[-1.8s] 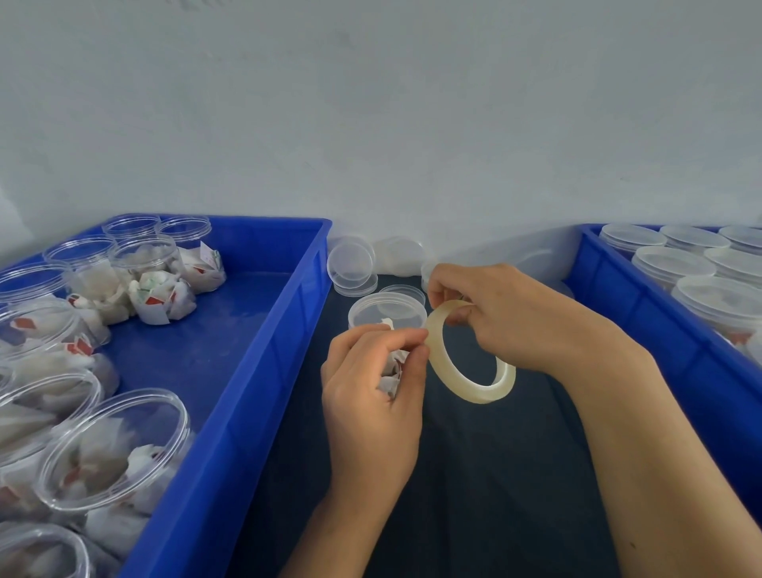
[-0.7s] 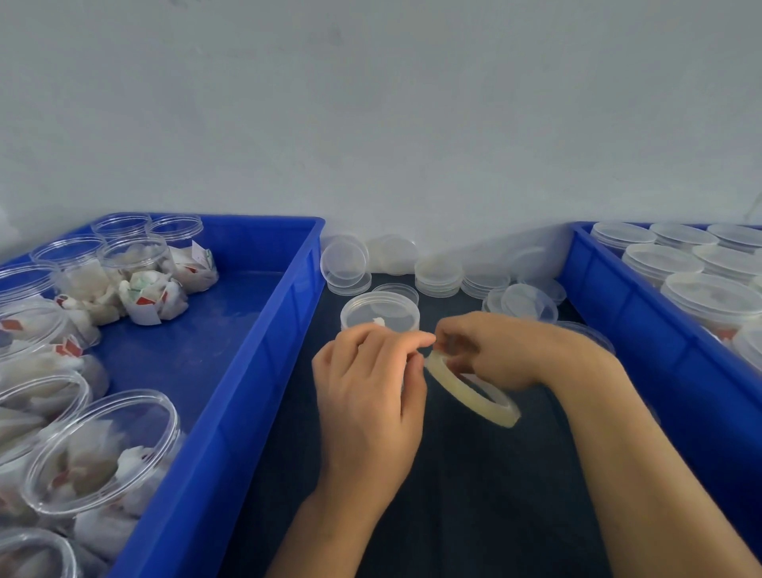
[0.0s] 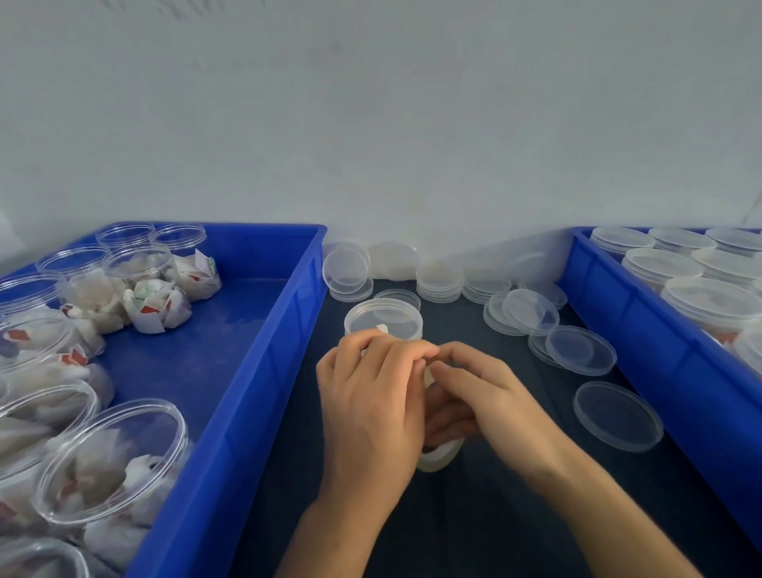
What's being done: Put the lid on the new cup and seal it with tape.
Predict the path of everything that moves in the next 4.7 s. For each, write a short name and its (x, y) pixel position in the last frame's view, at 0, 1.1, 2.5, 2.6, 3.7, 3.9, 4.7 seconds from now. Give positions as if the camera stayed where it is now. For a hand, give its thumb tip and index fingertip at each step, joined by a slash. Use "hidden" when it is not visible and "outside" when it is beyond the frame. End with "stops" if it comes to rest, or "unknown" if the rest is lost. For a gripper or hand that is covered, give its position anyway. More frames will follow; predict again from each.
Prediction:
lidded clear plastic cup with white packets: (383, 334) (383, 334) (385, 358) (384, 357) (405, 377) (405, 377) (415, 398)
roll of clear tape: (438, 423) (471, 384) (483, 380) (481, 381) (482, 378) (482, 379) (471, 362)
left hand: (417, 364)/(429, 355) (437, 369)/(433, 347) (386, 366)/(364, 306) (411, 375)/(357, 300) (446, 371)/(409, 327) (438, 366)/(406, 329) (415, 356)/(399, 335)
right hand: (433, 369)/(414, 374) (443, 379)/(431, 383) (450, 372)/(449, 377) (447, 374)/(446, 378) (455, 368)/(445, 372) (448, 366)/(445, 375) (462, 359)/(457, 353)

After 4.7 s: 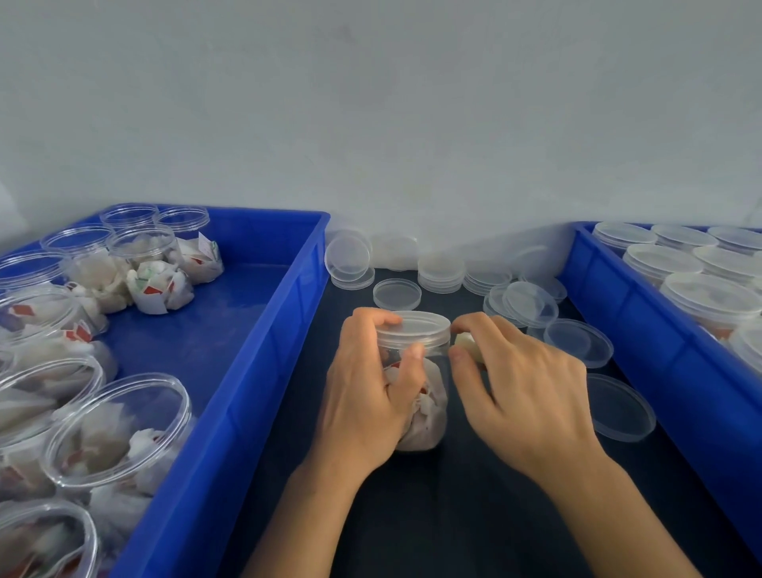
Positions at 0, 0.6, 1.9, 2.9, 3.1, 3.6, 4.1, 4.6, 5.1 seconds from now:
lidded clear plastic cup with white packets: (414, 381) (423, 389) (416, 403) (402, 385) (396, 387) (400, 390) (398, 360) (397, 382) (410, 390)
roll of clear tape: (470, 348) (479, 352) hidden (450, 382) (458, 380) (476, 374) hidden hidden hidden
left hand: (415, 340)/(399, 320) (417, 346)/(413, 320) (414, 342)/(416, 322) (403, 334)/(380, 305) (386, 327)/(375, 310) (386, 328)/(381, 319) (436, 341)/(390, 306) (406, 332)/(388, 319) (415, 334)/(409, 327)
right hand: (462, 344)/(457, 339) (464, 347)/(468, 349) (461, 357)/(436, 330) (455, 354)/(431, 325) (449, 353)/(431, 323) (444, 353)/(431, 334) (450, 348)/(430, 334) (453, 346)/(432, 327) (457, 352)/(437, 329)

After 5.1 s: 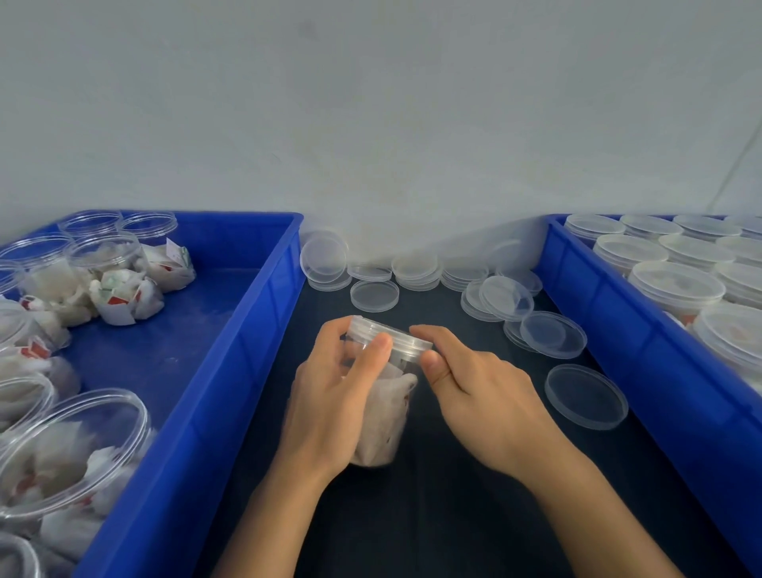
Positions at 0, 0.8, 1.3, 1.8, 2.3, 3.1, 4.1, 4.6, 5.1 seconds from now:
lidded clear plastic cup with white packets: (381, 392) (367, 381) (369, 390) (377, 392) (363, 389) (375, 398) (370, 399) (375, 399) (364, 398)
roll of clear tape: hidden hidden hidden hidden hidden hidden hidden (451, 373) (431, 358)
left hand: (383, 334)/(380, 327) (389, 340)/(355, 320) (371, 334)/(357, 328) (384, 342)/(356, 320) (373, 334)/(358, 325) (382, 343)/(362, 316) (374, 332)/(362, 324) (383, 344)/(369, 318) (366, 336)/(352, 308)
right hand: (428, 350)/(410, 327) (423, 352)/(400, 320) (422, 351)/(403, 322) (417, 350)/(402, 324) (421, 354)/(400, 330) (416, 351)/(417, 353) (419, 354)/(403, 340) (416, 352)/(411, 344) (421, 356)/(403, 332)

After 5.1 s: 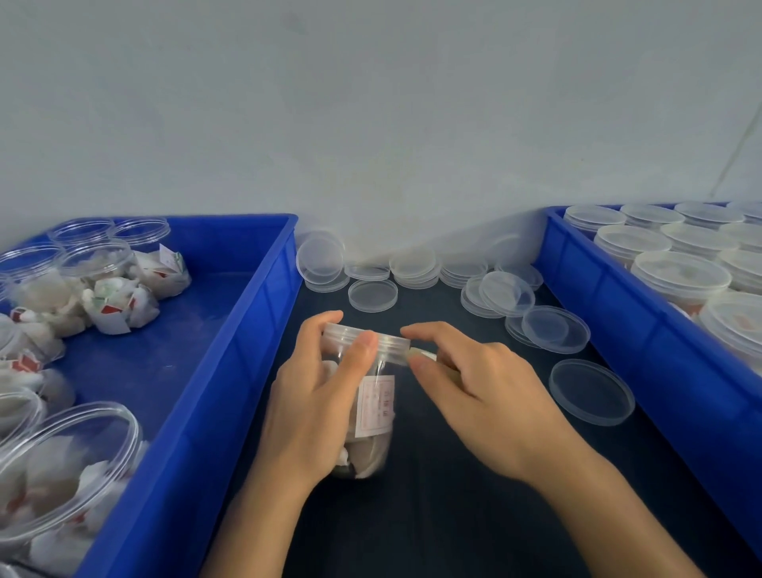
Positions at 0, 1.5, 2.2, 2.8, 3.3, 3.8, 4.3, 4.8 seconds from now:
lidded clear plastic cup with white packets: (363, 402) (366, 409) (376, 415) (370, 392) (374, 400) (368, 385) (357, 365) (357, 376)
roll of clear tape: (431, 359) (434, 361) (451, 377) (428, 360) (436, 364) (445, 369) (430, 388) (422, 362)
left hand: (363, 338)/(348, 309) (367, 343)/(363, 322) (354, 337)/(375, 323) (352, 333)/(346, 305) (352, 330)/(362, 316) (403, 359)/(346, 300) (401, 358)/(327, 290) (402, 361)/(326, 288)
right hand: (421, 357)/(402, 333) (419, 360)/(406, 341) (414, 365)/(401, 348) (407, 358)/(405, 308) (420, 359)/(413, 335) (410, 354)/(430, 337) (413, 355)/(429, 381) (408, 355)/(461, 393)

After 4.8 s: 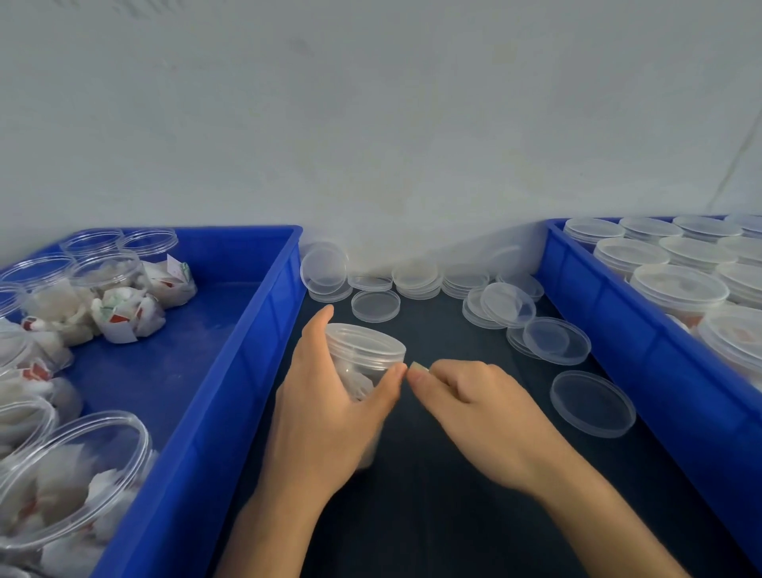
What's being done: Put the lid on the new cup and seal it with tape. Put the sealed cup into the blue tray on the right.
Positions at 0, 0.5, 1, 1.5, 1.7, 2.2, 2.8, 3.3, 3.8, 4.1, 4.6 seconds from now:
lidded clear plastic cup with white packets: (361, 387) (366, 408) (358, 408) (379, 432) (374, 429) (377, 435) (399, 432) (418, 443) (534, 379) outside outside
roll of clear tape: (425, 373) (437, 381) (496, 355) (446, 392) (452, 392) (456, 388) (456, 397) stops
left hand: (405, 372)/(331, 300) (389, 371)/(351, 327) (331, 344)/(390, 370) (390, 371)/(390, 350) (377, 367)/(370, 320) (380, 370)/(377, 353) (388, 370)/(390, 348) (379, 373)/(383, 338) (513, 304)/(498, 257) outside outside
right hand: (411, 366)/(463, 404) (410, 372)/(470, 399) (510, 330)/(547, 367) (424, 397)/(465, 423) (430, 401)/(465, 423) (417, 404)/(458, 426) (446, 348)/(428, 347) (413, 393)/(413, 346) (518, 343)/(531, 266) outside outside

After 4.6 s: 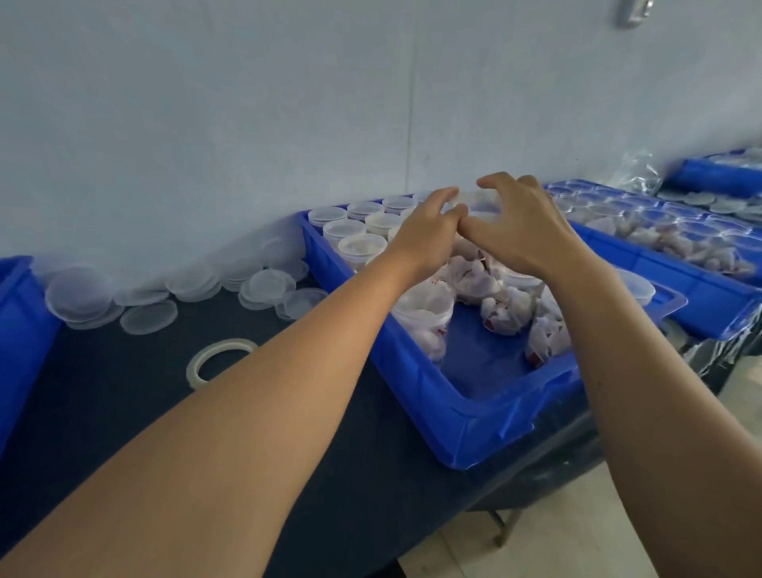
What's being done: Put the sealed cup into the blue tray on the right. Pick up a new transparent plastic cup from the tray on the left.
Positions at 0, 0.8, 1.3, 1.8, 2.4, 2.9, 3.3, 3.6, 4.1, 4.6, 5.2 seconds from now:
lidded clear plastic cup with white packets: (473, 244) (457, 308) hidden hidden hidden hidden hidden hidden hidden hidden hidden
open clear plastic cup with white packets: outside outside outside outside outside outside outside (89, 363) (110, 354) (95, 354) (94, 355)
round translucent plastic lid: (149, 316) (149, 316) (149, 316) (149, 316) (149, 316) (149, 316) (149, 316) (149, 316) (149, 316) (155, 313) (168, 295)
left hand: (458, 212)/(455, 196) (433, 258)/(445, 236) (104, 352)/(107, 338) (83, 395)/(88, 377) outside outside outside (126, 368)/(67, 320) (150, 369)/(58, 330) (138, 361)/(68, 347) (136, 360)/(61, 348)
right hand: (461, 214)/(478, 182) (446, 272)/(435, 256) (131, 368)/(123, 359) (101, 394)/(117, 404) outside outside outside (107, 324)/(96, 337) (134, 293)/(122, 331) (139, 349)/(136, 341) (160, 263)/(154, 273)

